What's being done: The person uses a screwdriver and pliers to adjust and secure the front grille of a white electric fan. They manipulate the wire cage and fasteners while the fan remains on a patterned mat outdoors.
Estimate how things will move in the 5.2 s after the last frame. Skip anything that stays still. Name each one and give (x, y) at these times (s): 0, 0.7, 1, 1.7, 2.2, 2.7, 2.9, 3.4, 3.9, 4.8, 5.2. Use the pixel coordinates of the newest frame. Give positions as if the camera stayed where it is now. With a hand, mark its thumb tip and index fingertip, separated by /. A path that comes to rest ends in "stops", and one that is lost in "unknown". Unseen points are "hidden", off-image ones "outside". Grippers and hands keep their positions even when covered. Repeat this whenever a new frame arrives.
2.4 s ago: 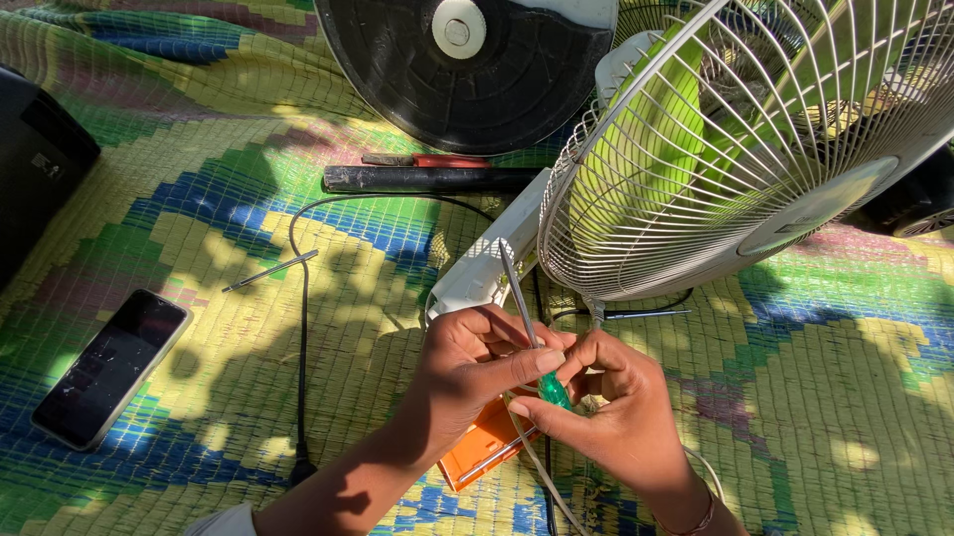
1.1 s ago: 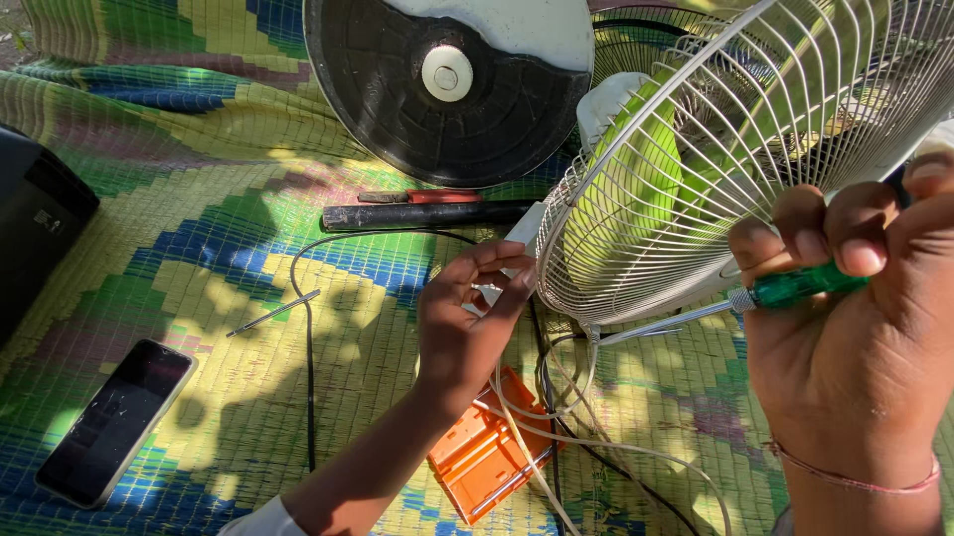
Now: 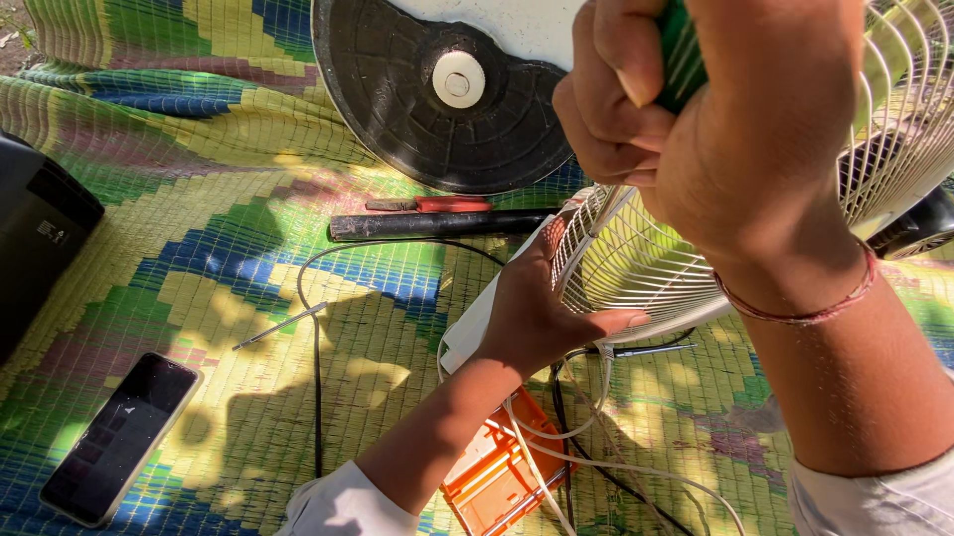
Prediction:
green-handled screwdriver: (644, 131) (617, 185) (622, 198) (710, 75) (666, 139) (904, 71) (676, 117) (613, 142) (700, 103) (662, 102) (600, 139)
white electric fan with wire grille and green blades: (730, 194) (757, 200) (773, 195) (780, 189) (768, 194) (749, 202) (764, 184) (762, 178) (756, 192) (756, 188) (738, 191)
left hand: (644, 323)/(596, 215) (643, 336)/(582, 225) (634, 345)/(571, 231) (605, 347)/(570, 249) (610, 346)/(573, 231) (613, 348)/(577, 230) (610, 343)/(578, 226) (610, 349)/(585, 245) (603, 349)/(573, 235) (602, 355)/(577, 267) (599, 342)/(569, 227)
right hand: outside/(663, 100) (630, 23)/(636, 29) (656, 42)/(652, 29) (677, 36)/outside (638, 91)/(702, 42) outside (641, 55)/(716, 14) (577, 121)/(634, 83) (650, 59)/(719, 22) (620, 49)/(675, 15) (575, 96)/(605, 51)

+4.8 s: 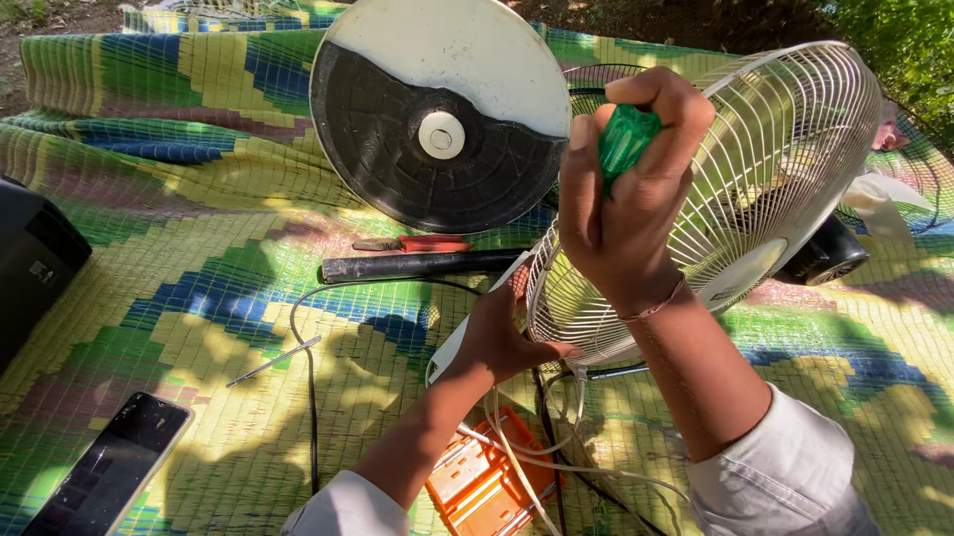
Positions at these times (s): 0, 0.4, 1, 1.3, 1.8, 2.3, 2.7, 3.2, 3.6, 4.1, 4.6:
green-handled screwdriver: (623, 144) (577, 170) (598, 103) (579, 91) (504, 135) (738, 327) (798, 386) (746, 378) (724, 376) stops
red-handled pliers: (410, 244) (410, 244) (410, 244) (410, 244) (410, 244) (410, 244) (410, 244) (410, 244) (410, 244) (408, 224) (529, 344)
white electric fan with wire grille and green blades: (693, 208) (679, 211) (663, 203) (663, 193) (651, 187) (645, 206) (674, 235) (659, 235) (659, 221) stops
left hand: (579, 356)/(552, 280) (576, 344)/(544, 245) (580, 334)/(551, 252) (573, 331)/(546, 262) (565, 326)/(534, 274) (600, 342)/(570, 303) (610, 369)/(608, 325) (555, 330)/(537, 299) (411, 249)/(411, 236) (397, 227)/(386, 226) (477, 338)/(492, 322)
right hand: (587, 105)/(624, 85) (551, 137)/(574, 105) (566, 78)/(596, 43) (563, 78)/(595, 41) (496, 132)/(510, 85) (737, 263)/(751, 235) (824, 329)/(807, 308) (762, 330)/(752, 332) (738, 333)/(773, 319) (816, 329)/(834, 318) (658, 424)/(561, 460)

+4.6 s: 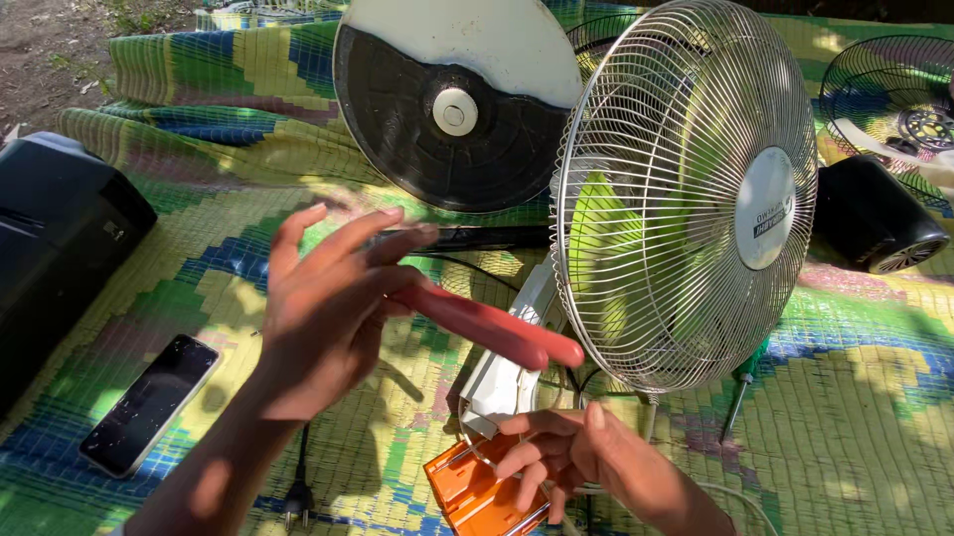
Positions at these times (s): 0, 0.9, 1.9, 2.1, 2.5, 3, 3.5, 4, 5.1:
red-handled pliers: (455, 310) (540, 392) (551, 328) (557, 340) (711, 335) (601, 351) (573, 327) (573, 322) (575, 359)
left hand: (401, 302)/(413, 286) (494, 375)/(524, 372) (523, 359)/(508, 349) (519, 354)/(515, 339) (546, 292)/(535, 271) (530, 292)/(535, 278) (544, 354)/(554, 332) (543, 329)/(553, 326) (507, 382)/(483, 400)
right hand: (592, 398)/(504, 431) (560, 457)/(527, 383) (563, 367)/(546, 334) (569, 375)/(549, 347) (712, 371)/(685, 335) (617, 399)/(590, 364) (596, 348)/(577, 335) (594, 343)/(569, 353) (556, 389)/(564, 391)

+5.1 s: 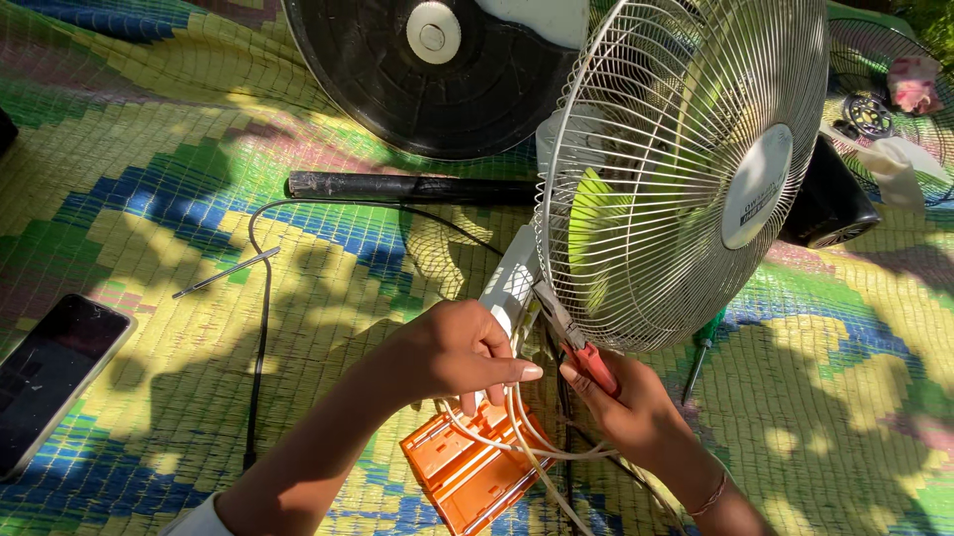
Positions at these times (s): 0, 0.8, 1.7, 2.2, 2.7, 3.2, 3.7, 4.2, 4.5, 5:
red-handled pliers: (578, 345) (575, 385) (589, 343) (608, 335) (603, 355) (576, 406) (592, 416) (563, 404) (574, 408) (574, 411)
left hand: (532, 376)/(496, 393) (479, 410)/(444, 408) (552, 322)/(535, 289) (550, 337)/(534, 264) (518, 344)/(532, 266) (507, 312)/(527, 244) (534, 320)/(557, 298) (531, 292)/(547, 287) (544, 301)/(562, 297) (572, 325)/(586, 292)
right hand: (563, 377)/(565, 378) (590, 409)/(562, 389) (592, 369)/(580, 375) (613, 363)/(661, 398) (595, 373)/(625, 417) (590, 438)/(595, 387) (608, 439)/(562, 419) (588, 416)/(511, 410) (596, 417)/(517, 404) (597, 416)/(525, 405)

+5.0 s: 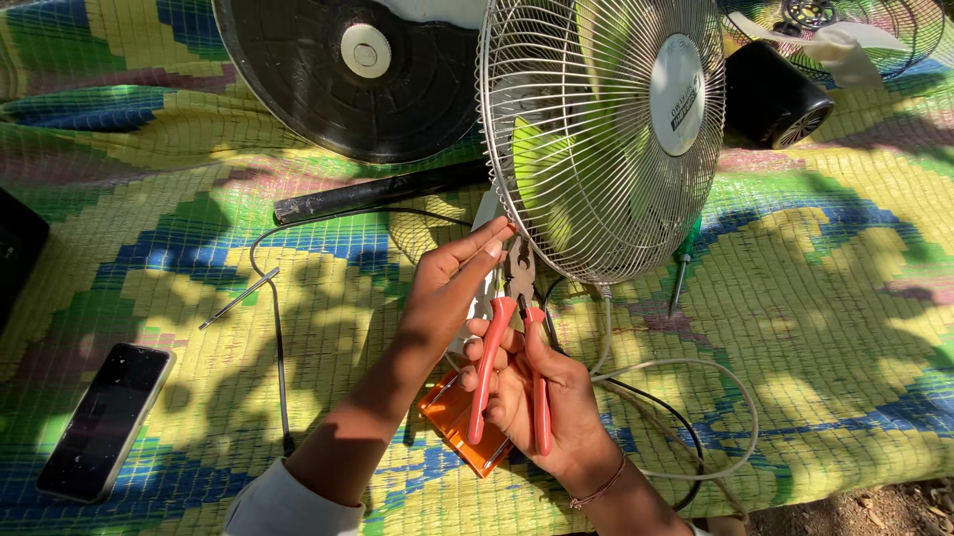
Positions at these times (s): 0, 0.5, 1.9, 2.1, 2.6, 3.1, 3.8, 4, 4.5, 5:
red-handled pliers: (517, 320) (530, 287) (514, 262) (530, 263) (574, 213) (589, 193) (565, 277) (584, 303) (593, 266) (612, 235)
left hand: (498, 248)/(511, 220) (471, 260)/(513, 219) (407, 251)/(491, 213) (410, 270)/(490, 213) (426, 276)/(500, 220) (416, 273)/(499, 213) (448, 251)/(487, 212) (506, 254)/(518, 217) (547, 231)/(556, 241) (547, 216)/(564, 234)
right hand: (538, 319)/(474, 325) (560, 280)/(486, 279) (535, 264)/(465, 263) (529, 281)/(499, 271) (575, 212)/(578, 243) (597, 197)/(628, 235) (560, 301)/(584, 329) (589, 297)/(572, 322) (593, 269)/(604, 317) (604, 237)/(652, 291)

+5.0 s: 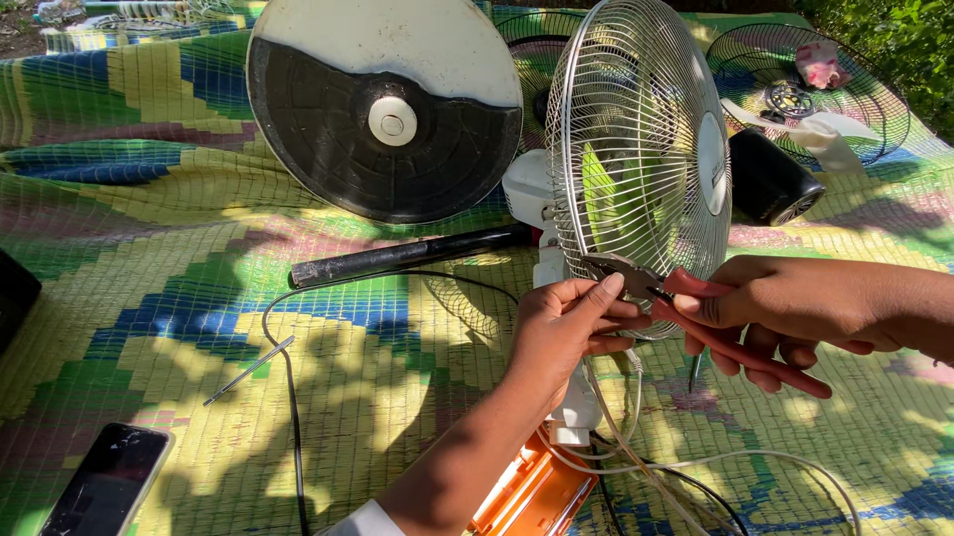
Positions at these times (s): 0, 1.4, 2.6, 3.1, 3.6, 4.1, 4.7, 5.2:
red-handled pliers: (675, 299) (621, 315) (597, 317) (593, 324) (577, 326) (606, 320) (639, 294) (617, 315)
left hand: (613, 279)/(624, 296) (501, 311)/(523, 325) (518, 309)/(537, 323) (520, 309)/(540, 324) (527, 309)/(549, 314) (562, 313)/(567, 288) (580, 284)/(569, 277) (571, 300)/(568, 301)
right hand: (671, 302)/(715, 355) (633, 332)/(586, 333) (615, 328)/(576, 342) (597, 333)/(577, 371) (564, 350)/(562, 357) (626, 330)/(587, 348) (645, 296)/(663, 336) (613, 335)/(655, 366)

